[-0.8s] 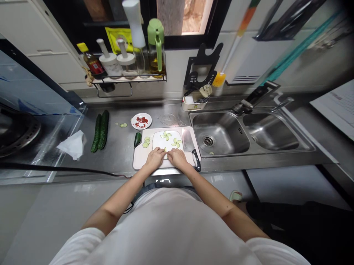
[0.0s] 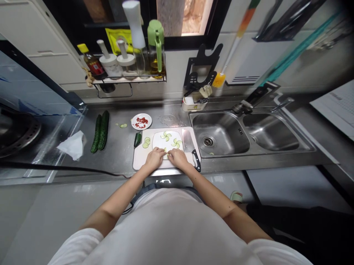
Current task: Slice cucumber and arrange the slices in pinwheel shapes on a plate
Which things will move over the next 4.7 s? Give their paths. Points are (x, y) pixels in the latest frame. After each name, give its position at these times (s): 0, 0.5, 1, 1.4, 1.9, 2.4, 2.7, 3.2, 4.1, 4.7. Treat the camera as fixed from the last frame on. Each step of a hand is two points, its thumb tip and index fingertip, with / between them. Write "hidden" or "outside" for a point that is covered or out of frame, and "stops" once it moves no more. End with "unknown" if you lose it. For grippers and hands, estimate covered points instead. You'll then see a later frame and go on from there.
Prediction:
thin cucumber slice: (145, 145) (145, 145) (145, 145) (145, 145) (145, 145) (147, 145) (159, 143) (165, 144) stops
left hand: (161, 155)/(166, 153) (163, 157)/(167, 155) (163, 155)/(167, 154) (155, 151)/(157, 148) (145, 146)/(143, 144) (147, 145)/(146, 143) (157, 144)/(155, 138) (162, 141)/(161, 139) (168, 141)/(162, 132) (167, 141)/(164, 133)
right hand: (169, 155)/(168, 154) (169, 156)/(169, 156) (169, 156)/(169, 155) (172, 151)/(171, 150) (179, 152)/(176, 151) (177, 151)/(174, 151) (170, 144)/(167, 141) (168, 140)/(167, 142) stops

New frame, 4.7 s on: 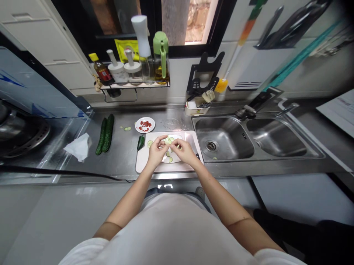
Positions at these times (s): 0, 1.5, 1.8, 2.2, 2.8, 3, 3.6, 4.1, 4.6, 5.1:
thin cucumber slice: (169, 145) (168, 155) stops
left hand: (170, 144)/(167, 137) (167, 157)/(167, 156) (166, 156)/(167, 156) (169, 160)/(169, 160) stops
right hand: (172, 145)/(171, 147) (171, 154)/(171, 156) (171, 154)/(171, 156) (171, 154)/(171, 154) (171, 154)/(171, 154) (171, 154)/(171, 154) (173, 156)/(171, 157) (172, 158)/(171, 158) (175, 156)/(173, 156) (174, 158)/(173, 159)

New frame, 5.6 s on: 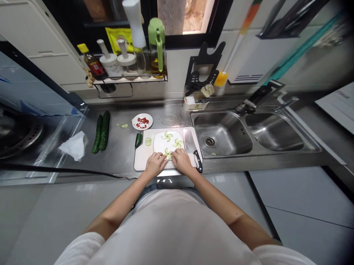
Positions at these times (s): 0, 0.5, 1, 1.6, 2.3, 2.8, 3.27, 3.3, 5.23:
thin cucumber slice: (148, 142) (148, 142) (148, 142) (148, 142) (149, 142) (159, 143) (166, 145) (166, 145) (157, 142)
left hand: (167, 160)/(167, 157) (168, 160)/(167, 158) (158, 151)/(159, 150) (149, 144)/(146, 143) (148, 143)/(148, 142) (158, 142)/(157, 141) (167, 145)/(165, 144) (167, 145)/(165, 143) (156, 143)/(156, 138)
right hand: (173, 156)/(171, 155) (172, 159)/(171, 160) (179, 154)/(175, 153) (187, 153)/(183, 152) (186, 154)/(183, 153) (179, 146)/(175, 144) (168, 145)/(166, 144) (168, 145)/(166, 145) (161, 143)/(160, 145)

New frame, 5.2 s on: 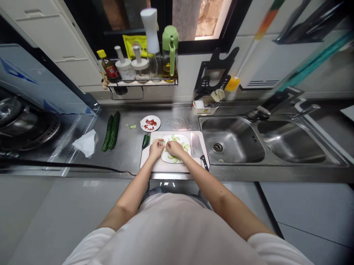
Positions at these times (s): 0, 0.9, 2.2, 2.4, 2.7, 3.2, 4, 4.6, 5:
left hand: (163, 146)/(163, 140) (163, 145)/(164, 142) (163, 145)/(164, 141) (159, 144)/(160, 138) (154, 143)/(154, 140) (155, 144)/(154, 141) (153, 141)/(155, 141) (162, 141)/(161, 138) (159, 136)/(164, 137)
right hand: (168, 146)/(167, 148) (167, 148)/(167, 148) (166, 148)/(167, 148) (168, 147)/(167, 147) (167, 148)/(167, 149) (167, 148)/(166, 146) (171, 149)/(169, 149) (163, 141)/(162, 140) (165, 140)/(163, 141)

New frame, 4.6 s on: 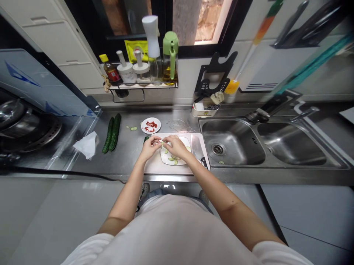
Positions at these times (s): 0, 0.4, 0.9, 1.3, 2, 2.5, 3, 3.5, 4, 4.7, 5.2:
thin cucumber slice: (163, 142) (163, 143) (164, 143) (165, 145) (166, 147) (166, 147) (165, 148) (166, 147) stops
left hand: (163, 143)/(161, 140) (159, 138)/(165, 139) (166, 145)/(163, 141) (163, 144)/(162, 142) (163, 148)/(164, 147) (163, 148)/(164, 147) (163, 149)/(163, 147) (163, 149)/(163, 148) (161, 151)/(167, 149) stops
right hand: (164, 143)/(162, 142) (165, 142)/(163, 143) (169, 142)/(168, 144) (170, 142)/(169, 144) (169, 146)/(170, 147) (169, 146)/(170, 146) (168, 145)/(169, 145) (169, 147)/(169, 146) (179, 142)/(178, 143) (195, 149)/(193, 149) (194, 151)/(193, 152)

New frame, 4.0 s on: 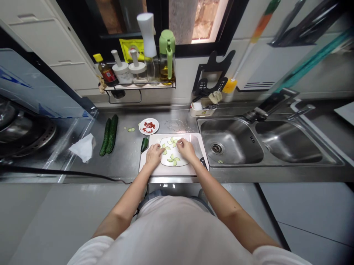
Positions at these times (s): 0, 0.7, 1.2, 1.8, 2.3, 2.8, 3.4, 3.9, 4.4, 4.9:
small red chili piece: hidden hidden hidden hidden hidden hidden (165, 133) (174, 140) stops
left hand: (160, 152)/(165, 150) (160, 151)/(165, 150) (160, 152)/(166, 150) (142, 134)/(143, 130) (147, 127)/(148, 127) (147, 127)/(148, 127) (164, 132)/(165, 133) (172, 141)/(173, 140) (173, 144)/(174, 143) (168, 139)/(168, 137)
right hand: (178, 143)/(177, 143) (194, 149)/(192, 150) (193, 152)/(192, 153) (192, 154)/(191, 156) (192, 153)/(191, 155) (191, 153)/(190, 155) (187, 141)/(186, 143) (177, 138)/(177, 140) stops

